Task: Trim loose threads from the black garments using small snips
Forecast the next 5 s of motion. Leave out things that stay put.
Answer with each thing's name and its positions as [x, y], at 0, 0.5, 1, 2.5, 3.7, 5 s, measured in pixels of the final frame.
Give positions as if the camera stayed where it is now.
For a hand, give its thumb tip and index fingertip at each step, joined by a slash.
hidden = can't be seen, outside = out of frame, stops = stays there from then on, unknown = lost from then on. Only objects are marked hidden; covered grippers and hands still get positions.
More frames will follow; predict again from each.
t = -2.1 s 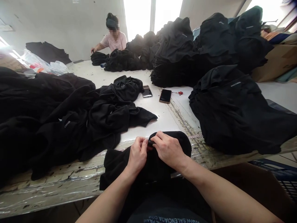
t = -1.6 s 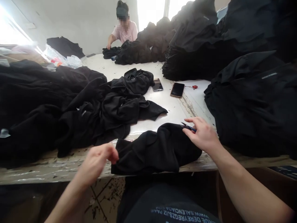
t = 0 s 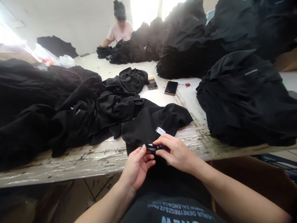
black fabric garment: [153, 127] [152, 126] [152, 127] [153, 127] [149, 138] [156, 123]
small thread snips: [157, 148] [158, 142] hidden [161, 144] hidden hidden
left hand: [148, 145]/[149, 148] [147, 145]/[148, 148] [148, 146]/[148, 151] [153, 141]/[154, 143] [126, 114]/[127, 120] [133, 125]/[136, 129]
right hand: [159, 149]/[155, 146] [158, 144]/[154, 143] [158, 141]/[154, 140] [167, 145]/[162, 142] [177, 104]/[176, 103] [160, 155]/[160, 159]

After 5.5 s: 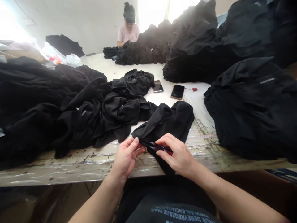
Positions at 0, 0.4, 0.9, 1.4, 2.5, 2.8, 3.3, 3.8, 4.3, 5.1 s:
black fabric garment: [165, 127] [167, 126] [167, 127] [165, 131] [168, 127] [168, 128] [168, 127] [169, 126] [169, 131] [169, 132]
small thread snips: [160, 148] [154, 145] [162, 141] [171, 136] [159, 147] [159, 148] [162, 151] [165, 155] [168, 159] [165, 157]
left hand: [140, 138]/[142, 138] [147, 145]/[149, 143] [149, 146]/[150, 146] [148, 145]/[149, 143] [151, 146]/[148, 139] [151, 146]/[149, 140] [152, 147]/[150, 141] [158, 154]/[158, 150] [151, 149]/[151, 152] [158, 154]/[160, 152]
right hand: [159, 150]/[156, 146] [154, 147]/[151, 145] [156, 148]/[153, 147] [172, 138]/[169, 137] [156, 149]/[154, 145] [156, 149]/[154, 146] [156, 148]/[155, 148] [158, 159]/[157, 148] [162, 162]/[159, 154] [163, 158]/[162, 155]

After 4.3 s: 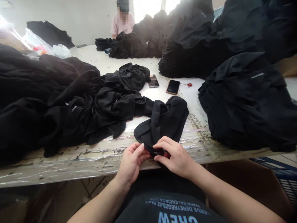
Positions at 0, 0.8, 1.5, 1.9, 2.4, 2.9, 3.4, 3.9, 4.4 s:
left hand: [146, 144]/[146, 146] [153, 148]/[155, 147] [151, 147]/[151, 145] [157, 151]/[157, 149] [157, 152]/[157, 149] [160, 153]/[160, 151] stops
right hand: [156, 156]/[153, 148] [158, 152]/[156, 150] [162, 153]/[159, 150] [160, 152]/[157, 151] [161, 152]/[160, 153] [162, 153]/[160, 151] [166, 153]/[165, 154] [164, 155]/[162, 153] [165, 153]/[164, 153]

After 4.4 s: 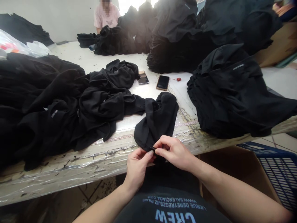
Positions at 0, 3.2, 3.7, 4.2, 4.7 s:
black fabric garment: [157, 123] [133, 147] outside [159, 156] [145, 146]
right hand: [157, 150]/[156, 151] [125, 217]/outside outside [227, 128]/[221, 133] [229, 120]/[233, 111]

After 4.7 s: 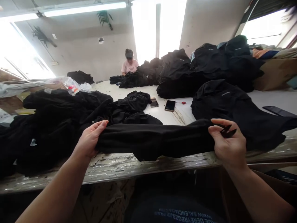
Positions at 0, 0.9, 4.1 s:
black fabric garment: [155, 140] [158, 154] [152, 116]
left hand: [108, 121]/[109, 121] [138, 146]/[139, 148] [140, 71]/[140, 65]
right hand: [208, 126]/[212, 121] [185, 147]/[182, 145] [186, 148]/[190, 146]

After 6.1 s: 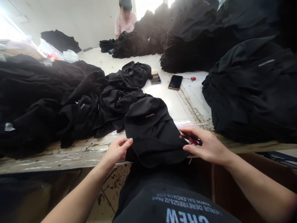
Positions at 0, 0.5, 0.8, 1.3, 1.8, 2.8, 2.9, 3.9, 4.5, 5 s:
black fabric garment: [153, 135] [147, 134] [147, 132] [145, 134] [144, 134] [144, 135] stops
small thread snips: [191, 139] [160, 132] [161, 133] [145, 138] [144, 137] [151, 128] [155, 133] [146, 136] [143, 141] [142, 139]
left hand: [134, 140]/[134, 144] [136, 146]/[138, 140] [140, 143]/[145, 141] [138, 143]/[145, 137] [136, 144]/[143, 138] [137, 141]/[144, 138] [138, 139]/[144, 140] [140, 136]/[143, 138] [138, 140]/[139, 143] [140, 139]/[139, 144]
right hand: [184, 146]/[179, 132] [156, 136]/[153, 134] [156, 135]/[153, 134] [150, 138]/[144, 134] [149, 136]/[143, 133] [150, 134]/[145, 129] [151, 137]/[147, 133] [150, 137]/[144, 134] [148, 140]/[142, 138] [149, 141]/[143, 139]

